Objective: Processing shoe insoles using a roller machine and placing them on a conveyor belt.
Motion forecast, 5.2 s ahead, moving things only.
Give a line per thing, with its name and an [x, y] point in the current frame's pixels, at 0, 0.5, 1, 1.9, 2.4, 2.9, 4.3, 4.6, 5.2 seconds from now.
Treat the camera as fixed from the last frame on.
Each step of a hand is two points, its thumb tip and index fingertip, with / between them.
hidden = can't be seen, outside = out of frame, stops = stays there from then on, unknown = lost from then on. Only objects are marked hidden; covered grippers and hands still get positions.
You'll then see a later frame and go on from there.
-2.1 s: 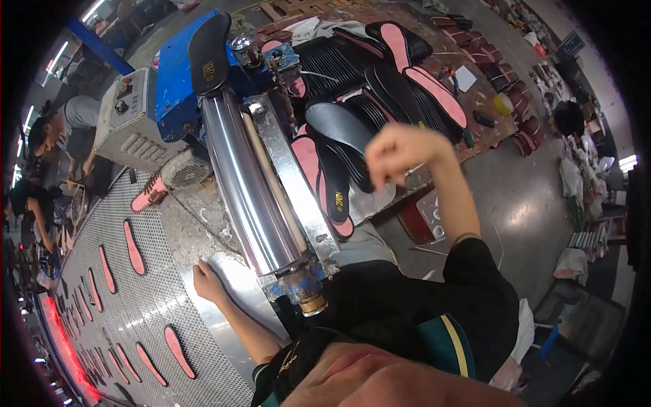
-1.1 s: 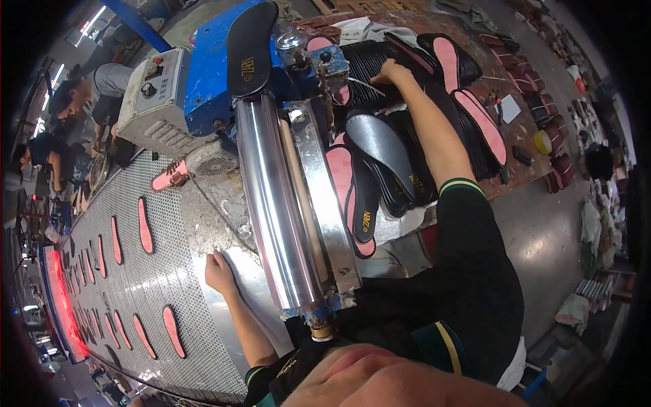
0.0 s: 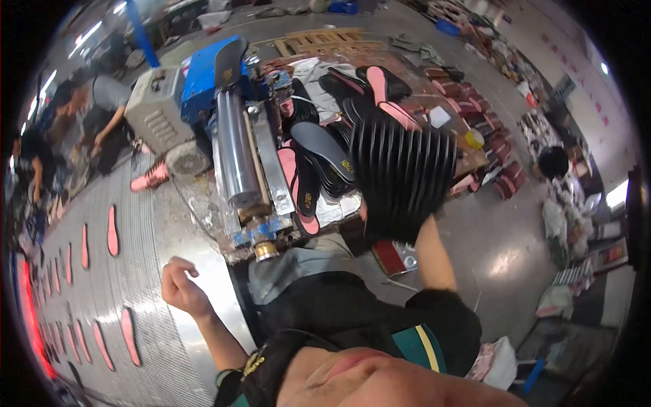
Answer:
stack of black insoles: [402, 175] [310, 300] [291, 309] [294, 305] [296, 290] [234, 125] [197, 70] stops
black and pink insole: hidden hidden hidden hidden hidden hidden [256, 40] [331, 134] [223, 163]
left hand: [175, 265]/[190, 270] [296, 327]/[280, 275] [300, 327]/[277, 292] [293, 305]/[290, 284] [287, 319]/[301, 301] [190, 230]/[169, 217] [203, 282]/[202, 286] [195, 246]/[192, 237] [188, 203]/[189, 157]
right hand: [405, 188]/[371, 181] [336, 303]/[311, 286] [288, 315]/[269, 303] [319, 288]/[294, 284] [341, 263]/[316, 233] [284, 135]/[251, 147] [277, 49]/[281, 26] [348, 135]/[341, 105] [340, 237]/[341, 239]

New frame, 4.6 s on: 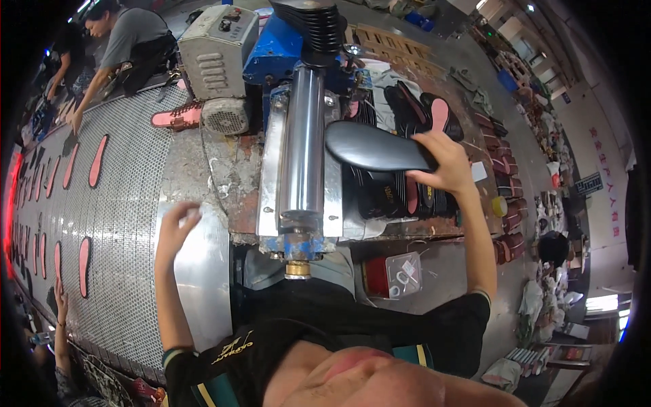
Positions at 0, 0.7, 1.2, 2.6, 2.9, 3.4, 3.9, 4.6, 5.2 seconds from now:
black and pink insole: [378, 149] [247, 137] [175, 235] [118, 152] stops
black and pink insole: [372, 165] [372, 165] [372, 165] [374, 164] [383, 166] [362, 160] [273, 153] [164, 243] [102, 256]
left hand: [199, 216]/[198, 205] [210, 172]/[229, 120] [157, 250]/[173, 239] [187, 211]/[186, 221] [186, 212]/[183, 221] [212, 172]/[214, 161] [246, 189]/[252, 128] [160, 249]/[162, 245] [147, 236]/[154, 239]
right hand: [409, 169]/[416, 136] [348, 253]/[348, 255] [336, 258]/[336, 265] [381, 206]/[402, 187] [398, 199]/[411, 186] [413, 171]/[407, 158] [350, 252]/[343, 248] [318, 279]/[324, 280] [323, 282]/[325, 281]

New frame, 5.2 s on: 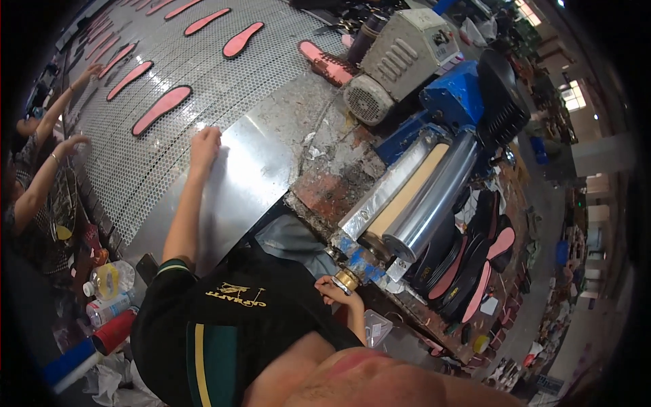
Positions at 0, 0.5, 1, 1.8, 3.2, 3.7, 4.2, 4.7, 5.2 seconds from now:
black and pink insole: [439, 249] [439, 249] [454, 240] [457, 217] [165, 141] stops
black and pink insole: hidden hidden hidden hidden hidden hidden [509, 80] [533, 102] [458, 241]
left hand: [217, 129]/[220, 136] [276, 149]/[267, 156] [277, 153]/[268, 157] [383, 181]/[415, 146] [165, 160]/[172, 159] [281, 151]/[278, 154] [289, 155]/[283, 157] [287, 155]/[280, 157] [304, 141]/[309, 136]
right hand: [319, 288]/[319, 289] [430, 275]/[446, 273] [432, 278]/[450, 274] [445, 261]/[466, 253] [327, 274]/[323, 279] [344, 304]/[340, 305] [523, 111]/[534, 108] [558, 153]/[561, 145] [497, 270]/[500, 258]

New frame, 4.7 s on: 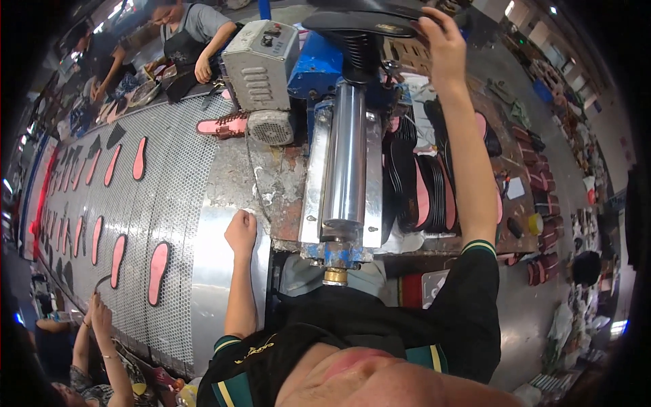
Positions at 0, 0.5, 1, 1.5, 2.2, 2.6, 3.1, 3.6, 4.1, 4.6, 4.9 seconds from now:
black and pink insole: [371, 7] [418, 171] [358, 166] [250, 175] [155, 193] [152, 180] stops
black and pink insole: [361, 23] [361, 23] [361, 23] [361, 23] [361, 23] [361, 23] [363, 22] [424, 157] [319, 148] [241, 164] [185, 238]
left hand: [252, 215]/[249, 220] [250, 198]/[251, 191] [291, 199]/[298, 141] [228, 219]/[230, 189] [136, 224]/[152, 215] [218, 211]/[224, 219] [256, 208]/[253, 217] [245, 196]/[249, 191] [279, 186]/[282, 128] [222, 206]/[222, 172] [167, 249]/[180, 245]
right hand: [427, 22]/[426, 13] [478, 161]/[472, 149] [433, 187]/[422, 184] [358, 281]/[360, 289] [359, 273]/[362, 289] [392, 289]/[391, 290] [418, 36]/[412, 29] [483, 173]/[480, 170] [401, 217]/[396, 202] [370, 264]/[368, 269] [365, 275]/[366, 284]

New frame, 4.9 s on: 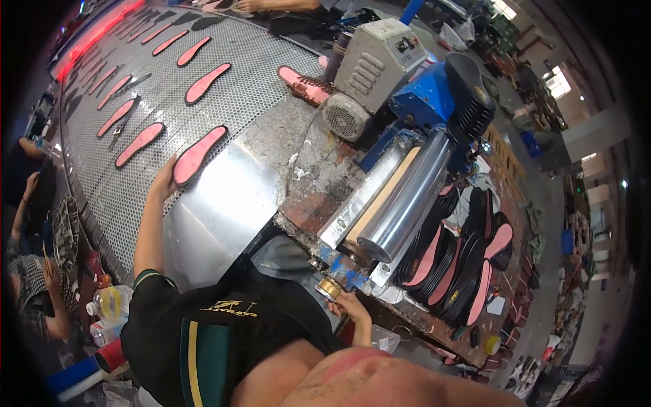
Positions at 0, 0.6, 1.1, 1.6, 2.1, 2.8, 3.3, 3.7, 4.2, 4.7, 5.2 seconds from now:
black and pink insole: [200, 155] [229, 94] stops
black and pink insole: hidden hidden [421, 230] [425, 233] [447, 244] [368, 166] [209, 184] [164, 153] stops
black and pink insole: hidden hidden hidden hidden hidden hidden hidden hidden hidden [469, 78] [474, 228]
left hand: [178, 153]/[190, 157] [199, 109]/[203, 113] [253, 159]/[245, 167] [255, 163]/[245, 170] [263, 156]/[259, 163] [344, 166]/[380, 135] [214, 174]/[220, 168] [167, 166]/[174, 174] [235, 161]/[233, 175] [254, 170]/[247, 179] [255, 167]/[254, 171]
right hand: [333, 295]/[329, 302] [335, 288]/[329, 298] [415, 277]/[411, 279] [403, 261]/[422, 260] [441, 293]/[466, 272] [369, 291]/[367, 291] [338, 284]/[338, 290] [337, 289]/[336, 293] [433, 298]/[429, 292] [479, 94]/[492, 90] [507, 270]/[513, 262]

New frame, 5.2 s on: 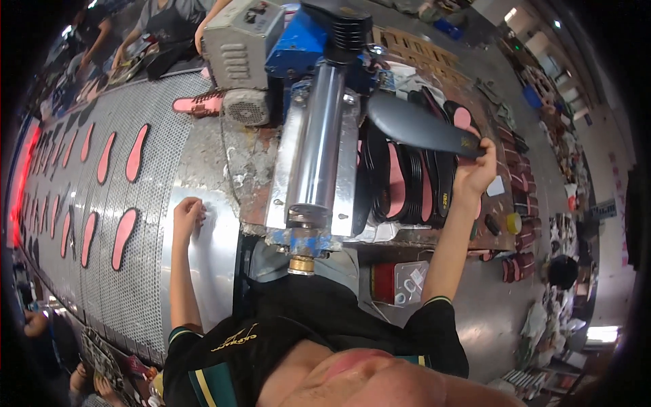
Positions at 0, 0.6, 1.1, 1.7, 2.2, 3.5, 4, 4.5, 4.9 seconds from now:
black and pink insole: [422, 127] [290, 123] [180, 127] [166, 174] [152, 174] stops
black and pink insole: hidden hidden hidden [375, 165] [377, 164] [276, 145] [189, 200] [132, 262] [132, 262]
left hand: [201, 198]/[203, 201] [255, 156]/[264, 100] [146, 144]/[160, 142] [151, 193]/[153, 197] [221, 198]/[222, 202] [266, 168]/[271, 112] [181, 203]/[182, 188] [145, 266]/[146, 264] [195, 217]/[199, 217]
right hand: [477, 149]/[480, 138] [368, 225]/[359, 217] [345, 243]/[344, 242] [365, 254]/[361, 252] [369, 205]/[388, 192] [361, 236]/[359, 226] [327, 261]/[325, 258] [331, 264]/[326, 261] [371, 237]/[361, 233]

